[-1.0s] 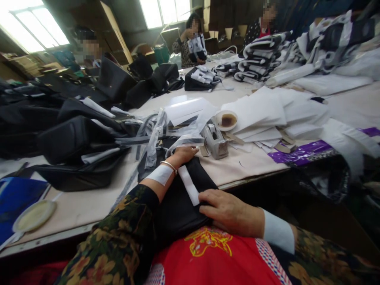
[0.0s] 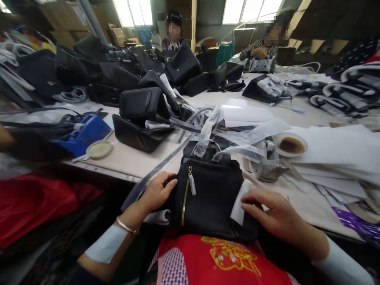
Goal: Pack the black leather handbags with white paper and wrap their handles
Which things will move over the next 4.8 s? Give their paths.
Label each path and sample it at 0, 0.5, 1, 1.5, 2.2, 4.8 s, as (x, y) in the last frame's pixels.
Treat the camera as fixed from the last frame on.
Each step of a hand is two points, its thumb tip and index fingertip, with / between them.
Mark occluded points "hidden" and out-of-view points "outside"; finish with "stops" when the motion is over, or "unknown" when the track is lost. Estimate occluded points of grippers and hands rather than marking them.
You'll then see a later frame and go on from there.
black leather handbag with gold zipper: (211, 196) (213, 199) (216, 197) (209, 196) (213, 188) (211, 191)
rolled white paper wrap: (241, 201) (246, 194) stops
left hand: (174, 179)/(175, 177) (182, 170)/(185, 177) (168, 182)/(167, 188) (200, 147)/(199, 143) (197, 149)/(194, 146) (191, 140)/(191, 138)
right hand: (242, 207)/(240, 209) (224, 194)/(216, 179) (224, 194)/(217, 183) (210, 206)/(202, 197) (293, 171)/(286, 169) (326, 109)/(315, 117)

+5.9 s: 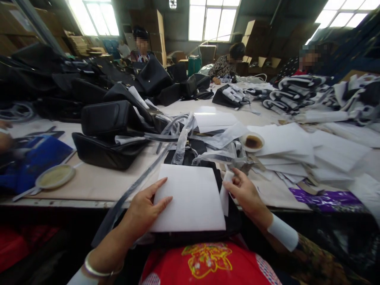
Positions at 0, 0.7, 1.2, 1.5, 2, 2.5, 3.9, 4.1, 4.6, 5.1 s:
white paper sheet: (189, 198) (190, 183) (189, 199) (179, 202) (176, 203) (184, 200) (182, 216) stops
plastic-wrapped black strap: (184, 139) (184, 139) (184, 139) (184, 139) (184, 139) (184, 139) (181, 140) (182, 135) (193, 109) (180, 110)
rolled white paper wrap: hidden (248, 237) (208, 208) (218, 229) stops
rolled white paper wrap: hidden hidden hidden (142, 240) (135, 242) (171, 211) (109, 272) stops
left hand: (168, 197)/(163, 179) (171, 181)/(161, 169) (176, 200)/(171, 185) (160, 201)/(159, 188) (129, 240)/(136, 237) (172, 207)/(179, 196) (183, 140)/(181, 147) (178, 143)/(179, 145) (177, 145)/(177, 148) (167, 118)/(176, 130)

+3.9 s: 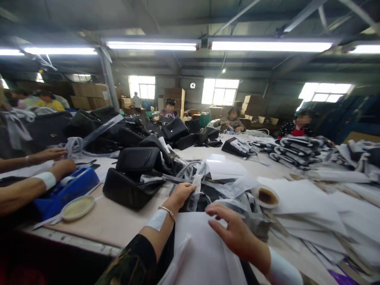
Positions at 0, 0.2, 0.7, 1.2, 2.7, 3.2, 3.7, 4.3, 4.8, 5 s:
plastic-wrapped black strap: (197, 184) (199, 179) (210, 159) (201, 160) (205, 205) (203, 202) (204, 207) (213, 216) (220, 223) (216, 206)
left hand: (200, 185)/(198, 192) (198, 187)/(197, 189) (194, 189)/(193, 192) (191, 166)/(196, 175) (208, 176)/(209, 186) (206, 176)/(207, 186) (208, 182)/(207, 192) (191, 149)/(189, 146) (189, 161)/(195, 168) (195, 182)/(205, 198)
right hand: (210, 221)/(205, 215) (202, 188)/(202, 190) (224, 125)/(225, 120) (209, 147)/(204, 145) (206, 208)/(206, 219) (206, 211)/(210, 229) (205, 208)/(203, 224) outside outside (222, 238)/(233, 258)

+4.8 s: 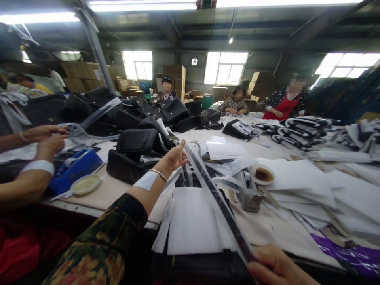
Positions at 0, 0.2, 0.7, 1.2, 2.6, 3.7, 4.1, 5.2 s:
plastic-wrapped black strap: (214, 196) (211, 182) (182, 168) (180, 169) (188, 174) (186, 176) (186, 173) (189, 182)
left hand: (185, 141)/(192, 148) (191, 160)/(201, 175) (189, 173)/(190, 178) (189, 192)/(195, 199) (193, 207)/(197, 207) (187, 198)/(186, 208) (187, 193)/(184, 200) (191, 212)/(196, 214)
right hand: (242, 255)/(256, 276) (213, 208)/(222, 223) (196, 192)/(198, 198) (191, 189)/(196, 199) (189, 193)/(194, 202) (187, 204)/(190, 212) (187, 205)/(188, 209) (187, 193)/(191, 205)

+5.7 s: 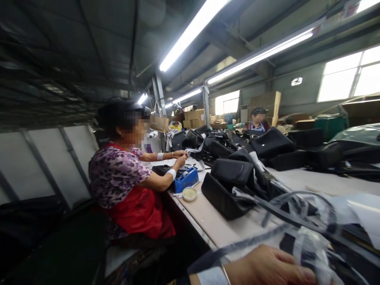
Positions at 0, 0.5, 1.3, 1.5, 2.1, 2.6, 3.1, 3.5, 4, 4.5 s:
plastic-wrapped black strap: (312, 255) (323, 268) (318, 266) (318, 269) (326, 284) outside outside outside outside outside
left hand: outside/(307, 283) outside (324, 284)/outside (318, 271)/outside (277, 275)/(268, 282) outside outside outside outside outside

